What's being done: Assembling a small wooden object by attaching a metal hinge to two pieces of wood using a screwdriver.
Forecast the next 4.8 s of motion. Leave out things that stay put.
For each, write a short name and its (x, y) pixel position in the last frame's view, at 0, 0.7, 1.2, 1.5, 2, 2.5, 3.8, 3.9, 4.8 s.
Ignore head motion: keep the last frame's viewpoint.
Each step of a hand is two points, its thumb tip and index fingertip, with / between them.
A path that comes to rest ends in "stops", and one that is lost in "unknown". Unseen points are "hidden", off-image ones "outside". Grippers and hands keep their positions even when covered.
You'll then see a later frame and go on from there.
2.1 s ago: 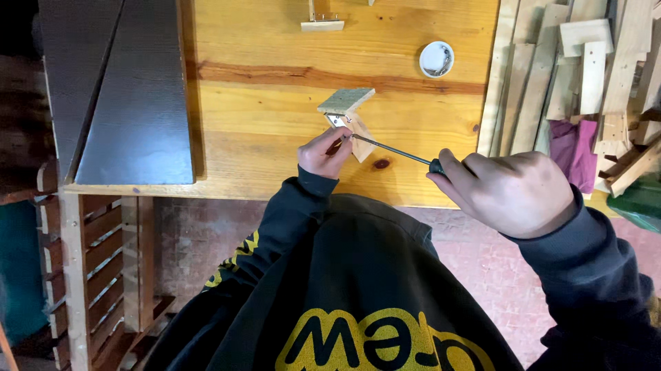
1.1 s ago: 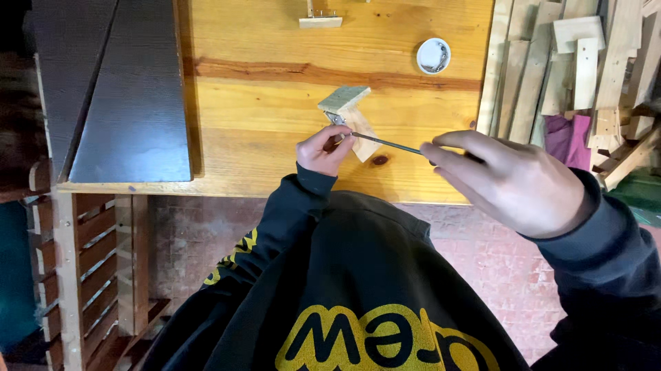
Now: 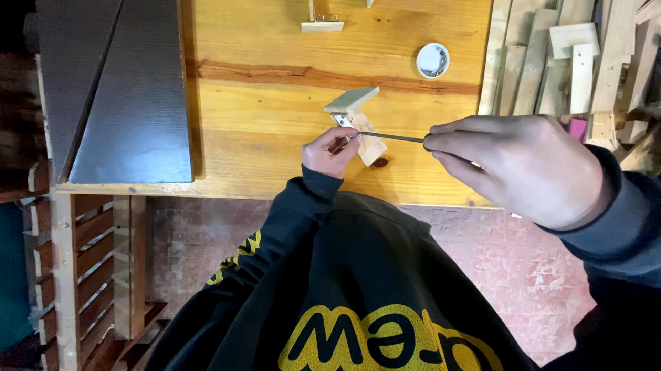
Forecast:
small wooden assembly with metal hinge: (356, 121) (360, 122) (360, 121) (361, 122) (360, 122) (364, 122) stops
black-handled screwdriver: (426, 141) (427, 155) (431, 151) (432, 150) (429, 151) (430, 156) (438, 159) (441, 159) (447, 146)
left hand: (360, 139)/(356, 134) (362, 140)/(359, 136) (362, 140)/(358, 135) (364, 141)/(362, 133) (364, 142)/(361, 133) (365, 140)/(363, 134) (372, 144)/(372, 137) stops
right hand: (441, 153)/(433, 146) (441, 159)/(442, 159) (464, 162)/(444, 154) (445, 162)/(452, 156) (470, 166)/(442, 152) (457, 170)/(451, 160) (478, 178)/(459, 164) (480, 166)/(478, 171) (496, 160)/(463, 157)

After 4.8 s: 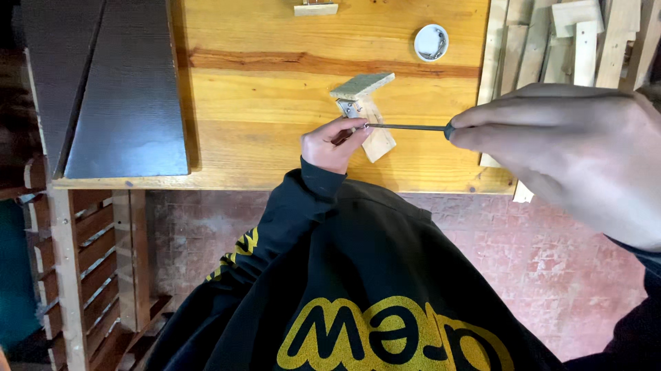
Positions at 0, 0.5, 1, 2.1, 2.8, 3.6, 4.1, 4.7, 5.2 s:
black-handled screwdriver: hidden hidden hidden (408, 169) hidden (430, 182) hidden hidden hidden
right hand: (495, 141)/(460, 139) (457, 135)/(452, 124) (449, 137)/(474, 141) (462, 145)/(468, 119) (455, 152)/(458, 123) (536, 161)/(454, 144) (449, 176)/(462, 162) (469, 161)/(463, 142) (462, 158)/(477, 164)

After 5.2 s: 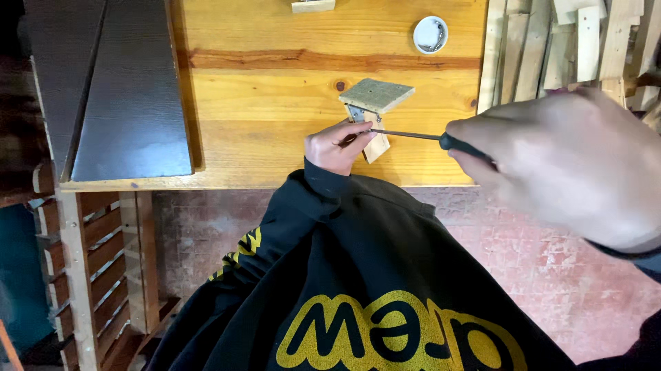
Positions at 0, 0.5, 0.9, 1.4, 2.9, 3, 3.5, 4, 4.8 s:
small wooden assembly with metal hinge: (374, 113) (372, 117) (371, 117) (345, 110) (316, 123) (314, 123) (324, 122) (344, 128) (346, 130)
black-handled screwdriver: (442, 139) (470, 134) (475, 135) (423, 120) (394, 120) stops
small metal screw: hidden hidden hidden hidden hidden hidden (420, 38) (390, 80) (353, 130)
left hand: (372, 134)/(367, 123) (368, 138)/(366, 127) (368, 137)/(365, 127) (352, 122)/(341, 108) (316, 134)/(290, 131) (314, 133)/(289, 131) (324, 134)/(300, 123) (343, 135)/(329, 116) (348, 137)/(336, 120)
right hand: (462, 146)/(478, 152) (467, 144)/(467, 141) (472, 144)/(487, 145) (428, 142)/(431, 143) (424, 41)/(425, 55) (418, 37)/(427, 50) (418, 53)/(413, 55) (362, 127)/(357, 126) (356, 129)/(355, 128)

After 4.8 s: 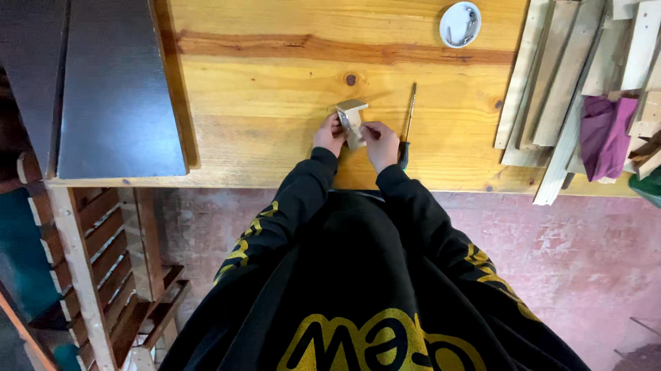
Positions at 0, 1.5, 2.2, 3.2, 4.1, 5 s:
small wooden assembly with metal hinge: (352, 122) (359, 124) (361, 129) (363, 126) stops
black-handled screwdriver: (409, 128) (409, 128) (410, 127) (374, 144) (359, 129) (357, 134)
left hand: (354, 131)/(342, 110) (352, 126)/(350, 116) (354, 125)/(351, 119) (359, 122)/(354, 117) stops
right hand: (363, 128)/(363, 126) (349, 122)/(361, 121) (395, 154)/(424, 150) (393, 155)/(400, 148) (383, 140)/(391, 141) (379, 145)/(393, 143)

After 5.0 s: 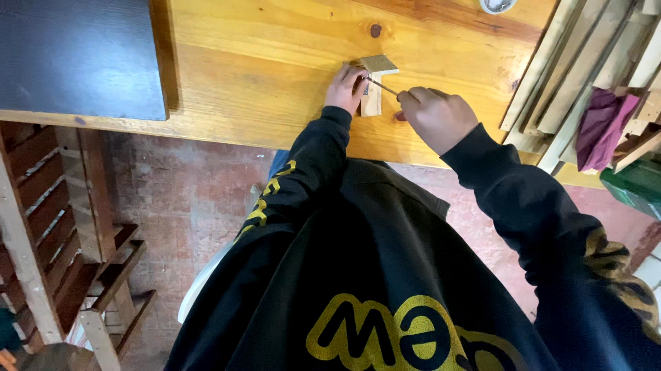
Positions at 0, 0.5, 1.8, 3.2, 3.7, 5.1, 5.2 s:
black-handled screwdriver: (396, 94) (403, 91) (408, 78) (398, 84) (391, 87) (395, 111) (395, 112)
left hand: (365, 78)/(366, 74) (365, 77)/(366, 71) (368, 75)/(366, 67) (369, 73)/(366, 66) (368, 73)/(366, 66) (360, 70)/(354, 77) (349, 90)/(365, 82)
right hand: (398, 110)/(415, 110) (400, 100)/(408, 72) (418, 67)/(422, 84) (400, 95)/(413, 91) (399, 111)/(403, 98) (401, 119)/(411, 125) (399, 121)/(410, 125)

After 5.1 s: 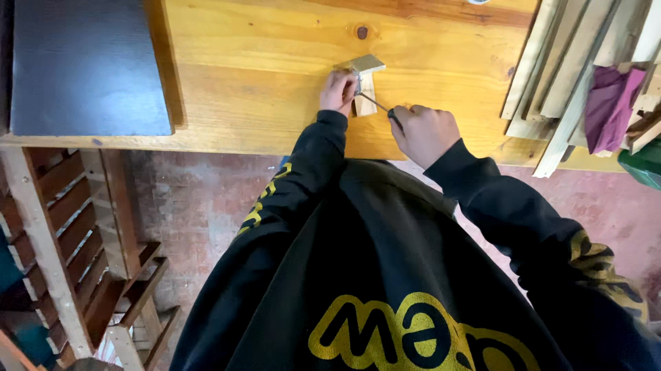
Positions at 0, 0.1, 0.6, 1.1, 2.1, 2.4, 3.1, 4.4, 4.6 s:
black-handled screwdriver: (386, 110) (386, 111) (385, 107) (382, 100) (388, 104) (384, 103) (385, 101) (388, 100) (421, 104)
left hand: (353, 75)/(348, 82) (345, 96)/(360, 87) (361, 92)/(358, 91) (361, 93)/(359, 91) (362, 90)/(360, 89) (362, 90)/(360, 89) (360, 95)/(358, 93) (356, 92)/(355, 92) (353, 90)/(351, 84)
right hand: (392, 117)/(403, 123) (391, 119)/(402, 122) (388, 107)/(409, 126) (406, 112)/(394, 114) (388, 110)/(408, 111) (403, 112)/(398, 110) (390, 111)/(394, 89) (388, 102)/(410, 116) (432, 108)/(437, 112)

